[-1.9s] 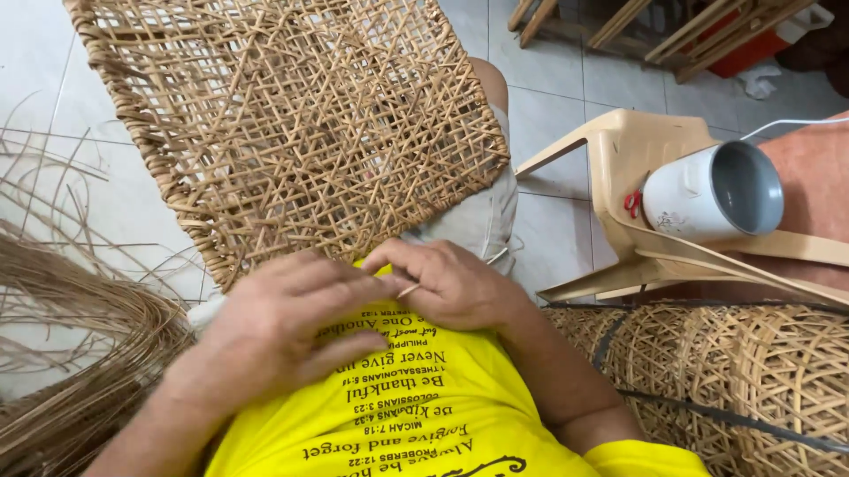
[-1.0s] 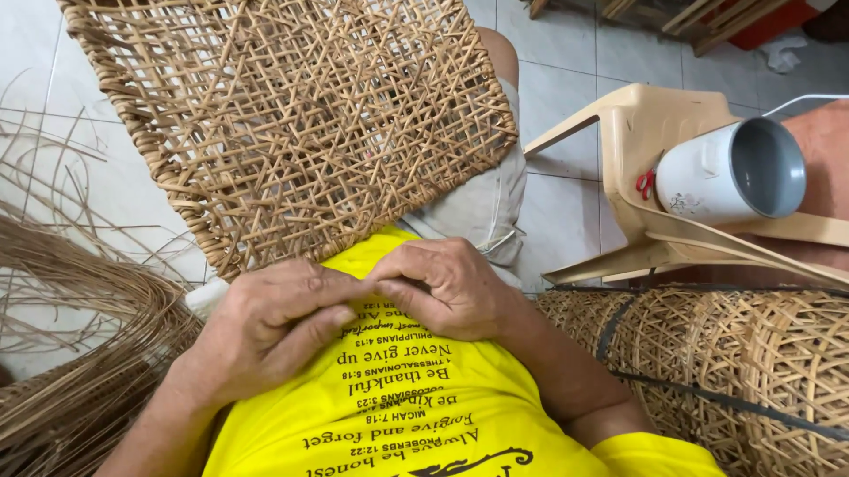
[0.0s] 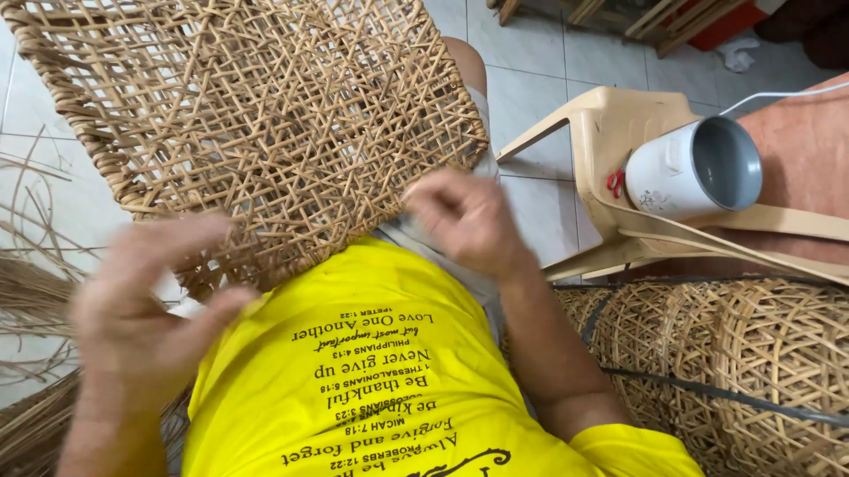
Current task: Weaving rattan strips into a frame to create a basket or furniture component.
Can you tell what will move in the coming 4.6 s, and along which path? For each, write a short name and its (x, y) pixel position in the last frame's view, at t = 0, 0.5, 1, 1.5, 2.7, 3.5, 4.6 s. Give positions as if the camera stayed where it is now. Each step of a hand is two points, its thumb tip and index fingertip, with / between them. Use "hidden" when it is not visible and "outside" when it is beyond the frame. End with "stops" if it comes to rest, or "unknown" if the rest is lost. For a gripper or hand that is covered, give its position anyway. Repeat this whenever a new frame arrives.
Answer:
woven rattan panel: (252, 113) (237, 106) (219, 109) (175, 135) (213, 124) (215, 104) (196, 120)
thin rattan strip: (414, 189) (470, 104) (448, 182) (415, 172) (464, 170) (441, 165) (402, 268)
left hand: (259, 306)/(222, 236) (145, 212)/(152, 183) (63, 191)/(78, 148) (37, 239)/(46, 201) (76, 243)/(3, 201) (89, 243)/(49, 198) (360, 338)/(354, 281)
right hand: (416, 204)/(409, 212) (454, 113)/(460, 105) (422, 193)/(429, 160) (402, 191)/(405, 157) (436, 176)/(441, 144) (430, 175)/(435, 148) (398, 272)/(378, 267)

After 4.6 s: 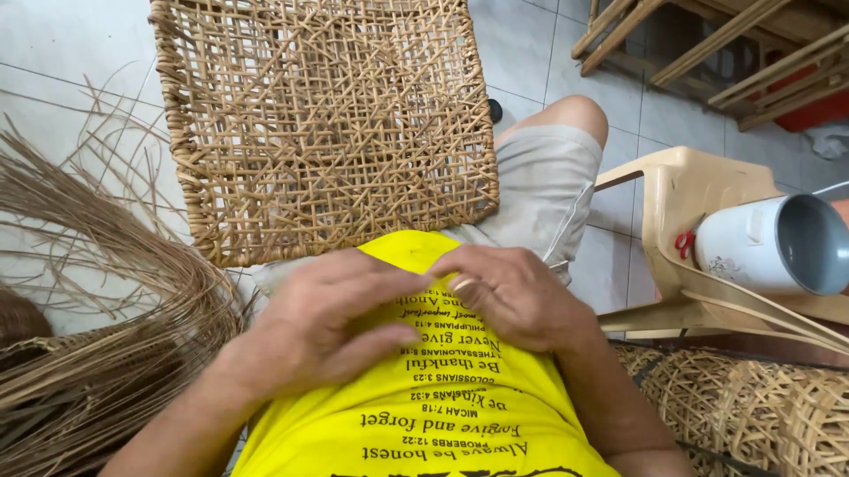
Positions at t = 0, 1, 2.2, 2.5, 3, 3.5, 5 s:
woven rattan panel: (329, 113) (329, 113) (342, 122) (342, 114) (340, 103) (340, 99) (317, 124)
thin rattan strip: (460, 282) (428, 330) hidden hidden hidden hidden hidden
left hand: (413, 334)/(419, 281) (414, 362)/(425, 323) (215, 189)/(149, 149) (283, 220)/(264, 186) (326, 261)/(313, 213) (323, 255)/(319, 210) (385, 241)/(387, 188)
right hand: (459, 285)/(437, 277) (412, 332)/(404, 304) (499, 200)/(489, 182) (499, 203)/(487, 188) (493, 203)/(482, 191) (490, 196)/(478, 185) (483, 200)/(473, 193)

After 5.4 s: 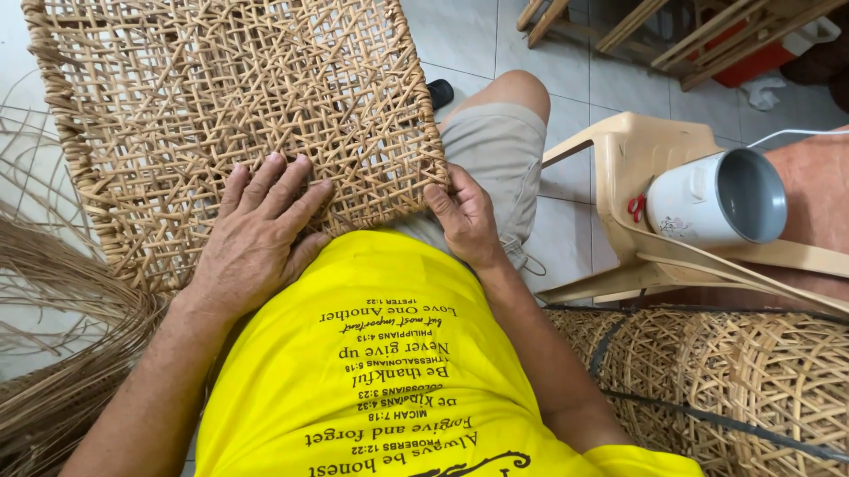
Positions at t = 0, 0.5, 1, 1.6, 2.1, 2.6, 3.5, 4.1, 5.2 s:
woven rattan panel: (239, 119) (248, 121) (254, 123) (259, 116) (260, 110) (257, 108) (256, 117) (261, 115) (252, 96)
left hand: (334, 237)/(331, 182) (299, 266)/(316, 219) (281, 289)/(302, 244) (283, 297)/(302, 255) (285, 298)/(304, 258) (286, 292)/(303, 258) (276, 302)/(295, 259) (265, 311)/(279, 270) (248, 306)/(212, 229)
right hand: (425, 186)/(419, 169) (424, 194)/(424, 164) (426, 193)/(429, 162) (429, 188)/(432, 158) (429, 187)/(434, 155) (425, 187)/(439, 143) stops

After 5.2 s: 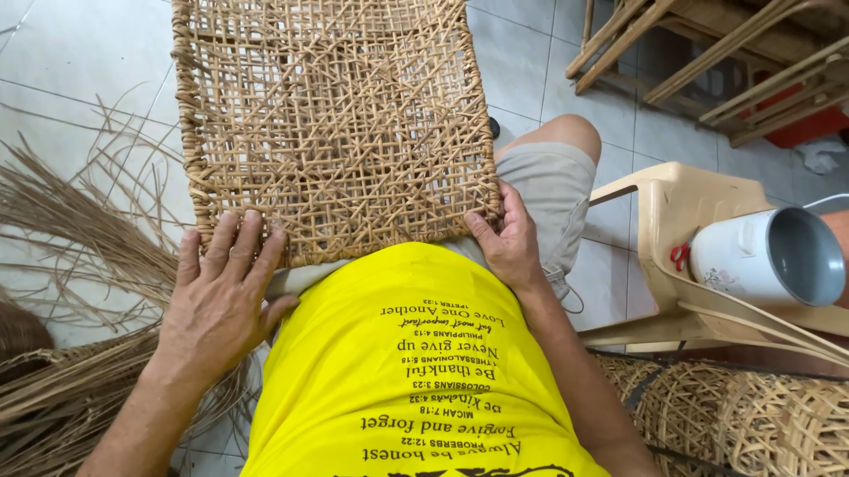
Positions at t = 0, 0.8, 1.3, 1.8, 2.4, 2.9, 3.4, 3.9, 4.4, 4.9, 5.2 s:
woven rattan panel: (334, 117) (373, 110) (426, 117) (427, 120) (425, 117) (425, 123) (413, 149) stops
thin rattan strip: hidden hidden hidden (557, 268) (582, 253) (500, 233) (398, 294) (375, 287) (301, 239) (423, 259) (512, 275)
left hand: (295, 303)/(278, 228) (249, 174)/(242, 166) (303, 169)/(287, 139) (306, 191)/(281, 151) (305, 185)/(282, 149) (305, 179)/(274, 136) (389, 320)/(385, 287) (341, 287)/(330, 287) (259, 239)/(243, 242) (376, 238)/(366, 250) (438, 259)/(419, 266)
right hand: (468, 216)/(484, 179) (501, 229)/(514, 186) (527, 280)/(536, 249) (526, 288)/(536, 263) (555, 277)/(581, 226) (497, 247)/(492, 246) (403, 296)/(420, 298) (425, 305)/(408, 289) (620, 292)/(604, 274) (504, 373)/(477, 335) (484, 286)/(473, 243)

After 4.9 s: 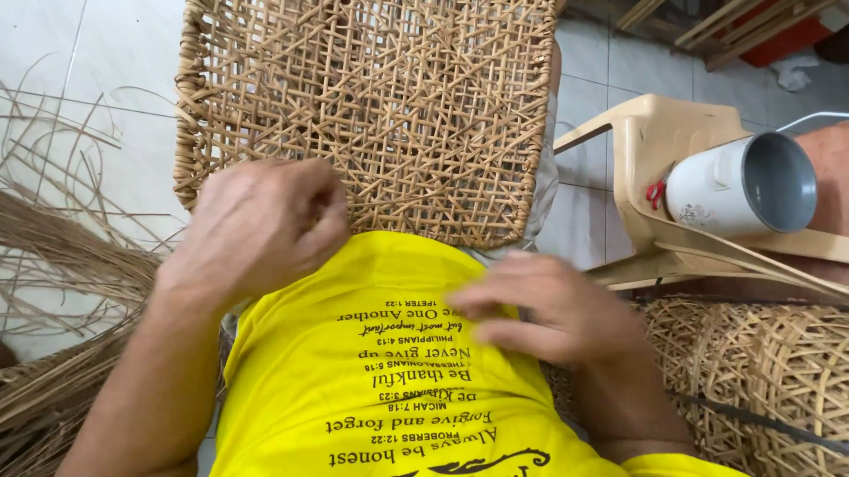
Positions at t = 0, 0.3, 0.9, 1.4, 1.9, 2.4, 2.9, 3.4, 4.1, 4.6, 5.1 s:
woven rattan panel: (366, 90) (366, 90) (366, 90) (364, 97) (332, 68) (289, 94) (301, 97) stops
thin rattan strip: (392, 222) (491, 226) (603, 227) (613, 201) (659, 52) (622, 65) (599, 65) (517, 216) (490, 278) (507, 292) (538, 294)
left hand: (334, 204)/(326, 219) (408, 219)/(388, 230) (226, 85)/(136, 20) (210, 107)/(215, 123) (204, 133)/(207, 152) (224, 197)/(214, 216) (231, 196)/(210, 217) (190, 234)/(165, 213) (346, 291)/(342, 283) (333, 349)/(363, 316) (355, 349)/(365, 334)
right hand: (493, 334)/(461, 296) (463, 243)/(444, 196) (566, 203)/(559, 188) (584, 173)/(577, 156) (617, 15)/(601, 6) (576, 30)/(568, 14) (553, 42)/(542, 24) (440, 211)/(413, 207) (393, 302)/(369, 286) (421, 307)/(401, 296) (422, 329)/(402, 317)

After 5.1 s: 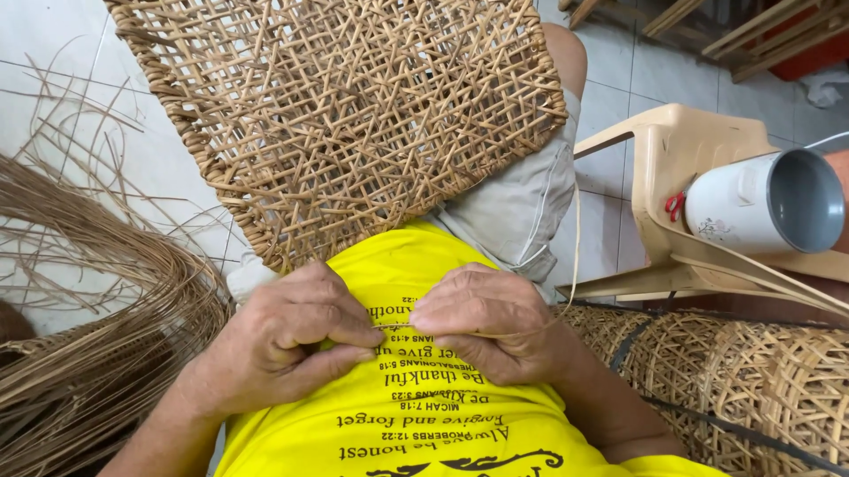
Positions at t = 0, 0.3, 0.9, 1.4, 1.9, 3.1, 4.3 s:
woven rattan panel: (337, 99) (337, 99) (337, 99) (337, 99) (332, 99) (337, 70) (349, 86)
thin rattan strip: (557, 311) (566, 308) (548, 220) (548, 211) (561, 183) outside (587, 73)
left hand: (371, 356)/(381, 340) (360, 346)/(371, 328) (284, 228)/(256, 184) (239, 201)/(162, 136) (246, 213)/(172, 148) (167, 124)/(169, 108) (217, 174)/(193, 117)
right hand: (439, 340)/(419, 326) (443, 320)/(428, 308) (474, 187)/(470, 173) (475, 176)/(469, 161) (496, 150)/(485, 137) outside (559, 69)/(550, 66)

